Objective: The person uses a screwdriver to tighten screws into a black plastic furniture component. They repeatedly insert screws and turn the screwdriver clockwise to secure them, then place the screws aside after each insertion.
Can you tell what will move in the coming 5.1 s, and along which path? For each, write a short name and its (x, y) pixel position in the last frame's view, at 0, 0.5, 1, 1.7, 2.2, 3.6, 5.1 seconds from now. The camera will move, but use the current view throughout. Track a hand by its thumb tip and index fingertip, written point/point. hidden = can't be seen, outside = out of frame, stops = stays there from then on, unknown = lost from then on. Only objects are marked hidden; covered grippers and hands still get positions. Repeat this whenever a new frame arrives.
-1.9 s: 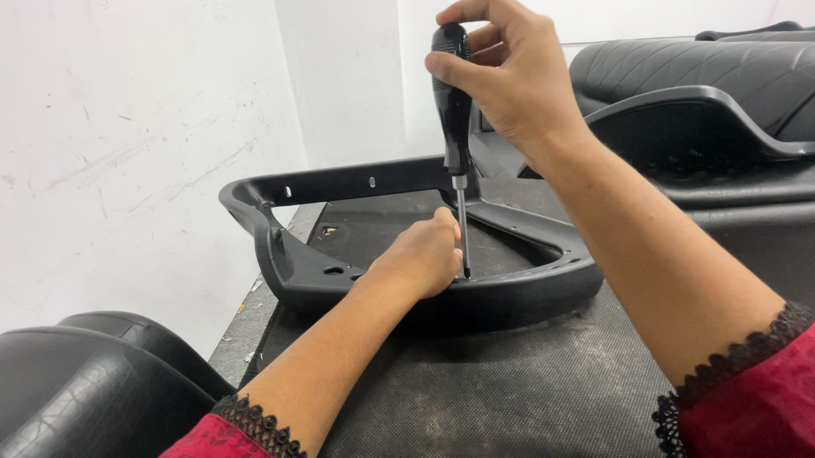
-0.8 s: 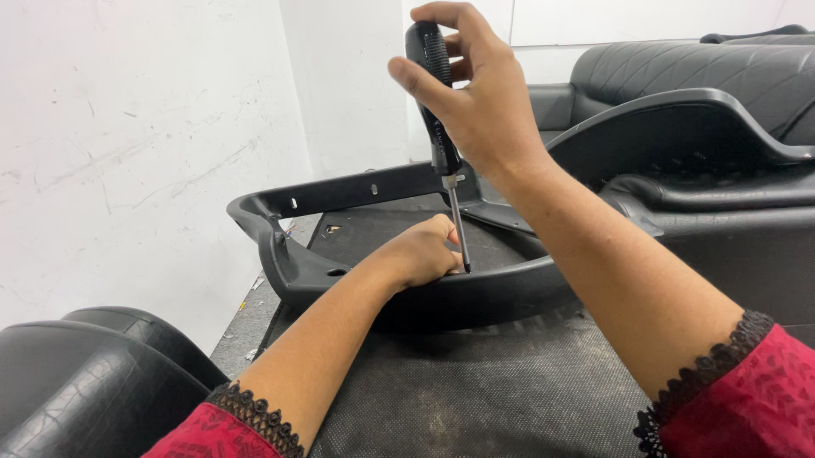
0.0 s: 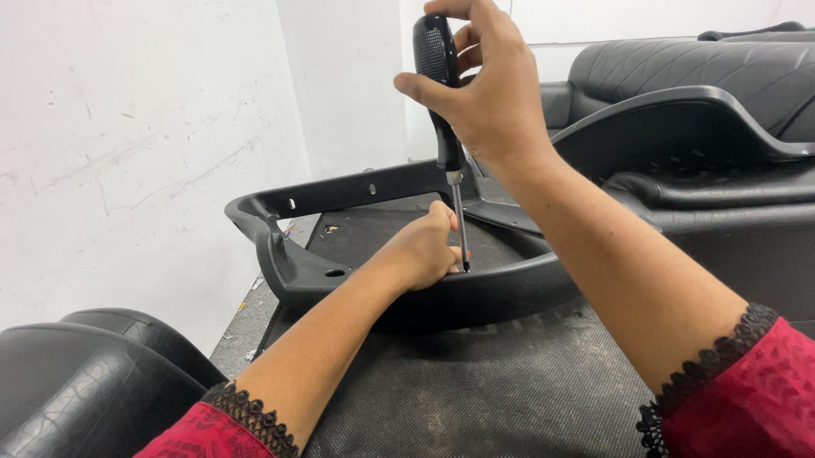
right hand: (397, 78)/(428, 14) (415, 59)/(437, 9) (420, 72)/(426, 25) (431, 57)/(426, 21) (450, 52)/(443, 16) (448, 43)/(444, 7) (423, 67)/(445, 21)

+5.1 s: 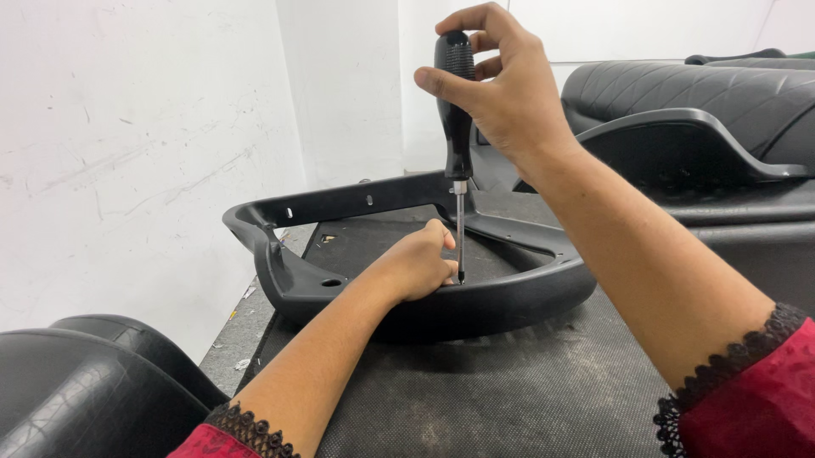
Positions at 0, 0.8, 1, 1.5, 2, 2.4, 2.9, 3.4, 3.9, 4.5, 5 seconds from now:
right hand: (424, 84)/(445, 41) (440, 76)/(458, 27) (452, 66)/(458, 25) (436, 81)/(438, 33) (422, 72)/(447, 37) (460, 59)/(462, 27) (408, 122)/(427, 31) (414, 134)/(440, 30) (438, 148)/(449, 30) (442, 163)/(454, 25) (443, 139)/(475, 33)

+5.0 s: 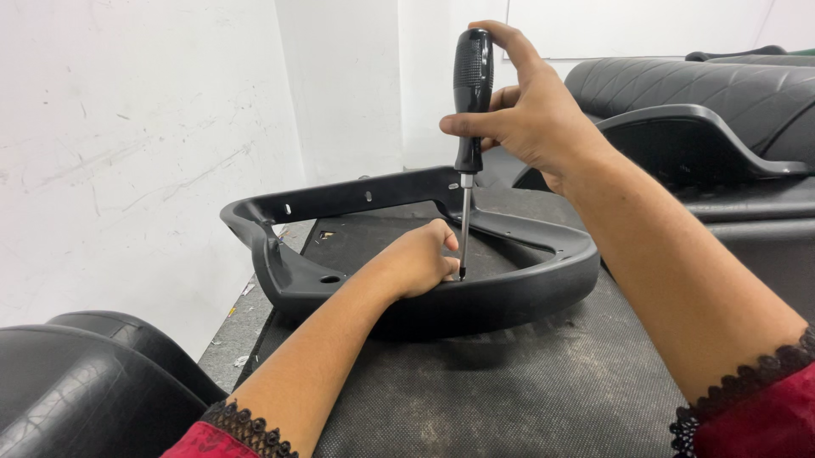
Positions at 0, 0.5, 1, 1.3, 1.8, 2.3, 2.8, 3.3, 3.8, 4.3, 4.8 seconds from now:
right hand: (447, 136)/(480, 28) (439, 147)/(474, 22) (441, 150)/(464, 20) (444, 151)/(464, 24) (445, 150)/(471, 20) (455, 150)/(472, 22) (446, 157)/(467, 24) (443, 149)/(474, 13) (437, 117)/(482, 13) (445, 122)/(486, 24) (467, 138)/(485, 21)

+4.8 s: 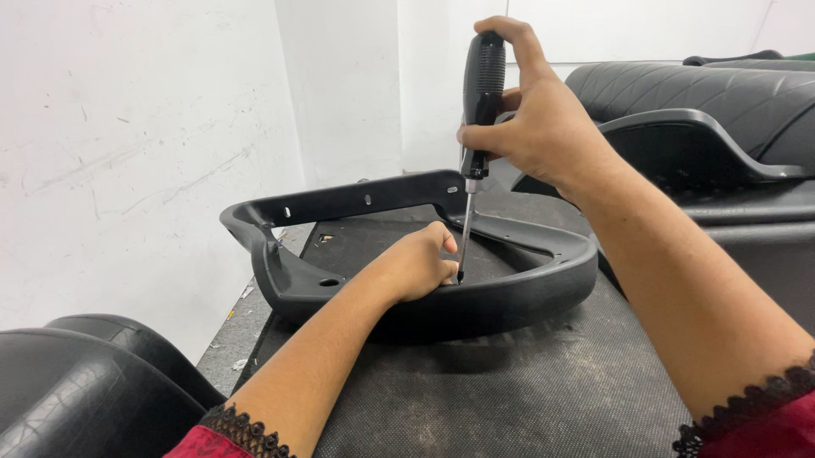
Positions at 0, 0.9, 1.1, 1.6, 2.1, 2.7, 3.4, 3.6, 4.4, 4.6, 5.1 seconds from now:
black-handled screwdriver: (476, 156) (463, 154) (463, 154) (467, 154) (459, 154) (469, 156) (468, 156) (471, 157) (480, 159) (501, 165) (545, 202)
left hand: (456, 267)/(447, 252) (457, 265)/(448, 253) (456, 265)/(447, 252) (453, 267)/(445, 255) (454, 264)/(447, 253) (456, 276)/(448, 257) (457, 275)/(448, 257) (457, 276)/(448, 257) (457, 276)/(450, 257) (454, 276)/(461, 275) (463, 283)/(461, 285)
right hand: (467, 142)/(484, 27) (436, 139)/(456, 25) (451, 145)/(461, 29) (441, 121)/(467, 27) (439, 137)/(459, 26) (445, 149)/(480, 25) (438, 132)/(472, 25) (454, 137)/(488, 21) (469, 140)/(502, 33) (499, 139)/(543, 55) (558, 169)/(609, 136)

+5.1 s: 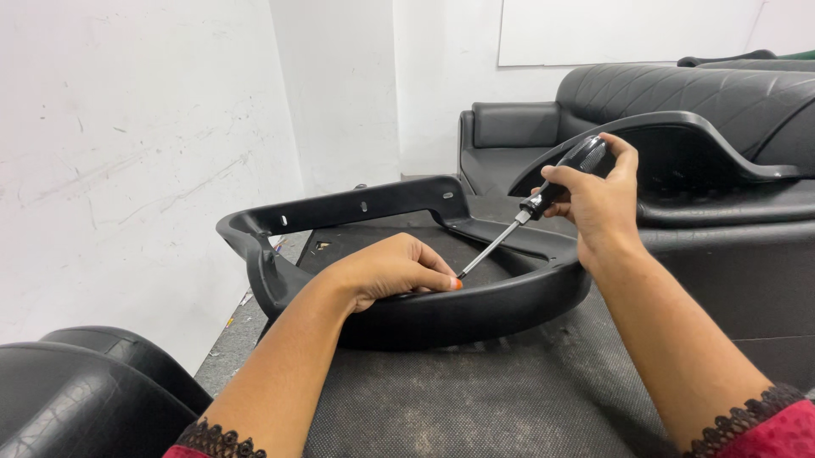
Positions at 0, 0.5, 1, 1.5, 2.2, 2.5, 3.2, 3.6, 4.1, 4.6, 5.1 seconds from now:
black-handled screwdriver: (537, 205) (529, 213) (526, 214) (514, 206) (474, 246) (466, 260) hidden hidden (455, 280) stops
small silver screw: hidden hidden hidden (453, 287) hidden hidden (447, 278) (449, 274) (465, 212) (483, 250) (540, 251)
left hand: (457, 288)/(456, 289) (461, 286)/(452, 289) (460, 280)/(448, 303) (457, 280)/(455, 290) (448, 263)/(447, 279) (447, 262)/(445, 277) (446, 263)/(446, 279) (446, 265)/(449, 280) (444, 257)/(445, 269) (475, 258)/(473, 258) (531, 251)/(528, 248)
right hand: (549, 173)/(599, 138) (540, 184)/(594, 148) (538, 191)/(591, 153) (520, 180)/(574, 133) (490, 235)/(533, 196) (469, 271)/(499, 249) (458, 286)/(461, 264) (456, 277)/(459, 265) (470, 218)/(476, 211) (488, 253)/(496, 242) (543, 253)/(549, 245)

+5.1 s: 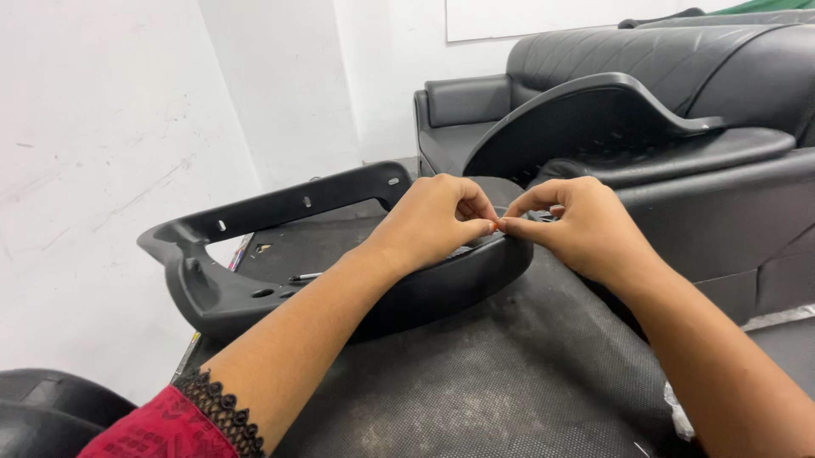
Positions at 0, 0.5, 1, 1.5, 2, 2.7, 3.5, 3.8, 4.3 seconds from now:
black-handled screwdriver: (318, 275) (318, 275) (318, 275) (318, 275) (318, 275) (318, 275) (318, 275) (318, 275) (439, 253)
small silver screw: (499, 225) (521, 223) (553, 233) (614, 249) (626, 246) hidden hidden hidden hidden
left hand: (490, 226)/(488, 224) (513, 223)/(518, 213) (536, 227)/(545, 212) (532, 229)/(536, 211) (509, 258)/(510, 210) (514, 241)/(509, 212) (419, 208)/(409, 193) (384, 260)/(362, 273) (446, 263)/(425, 282)
right hand: (502, 227)/(509, 219) (530, 230)/(534, 229) (560, 241)/(563, 243) (616, 255)/(629, 260) (628, 251)/(638, 253) (551, 212)/(563, 213) (458, 186)/(463, 182) (434, 248)/(432, 227) (457, 264)/(463, 248)

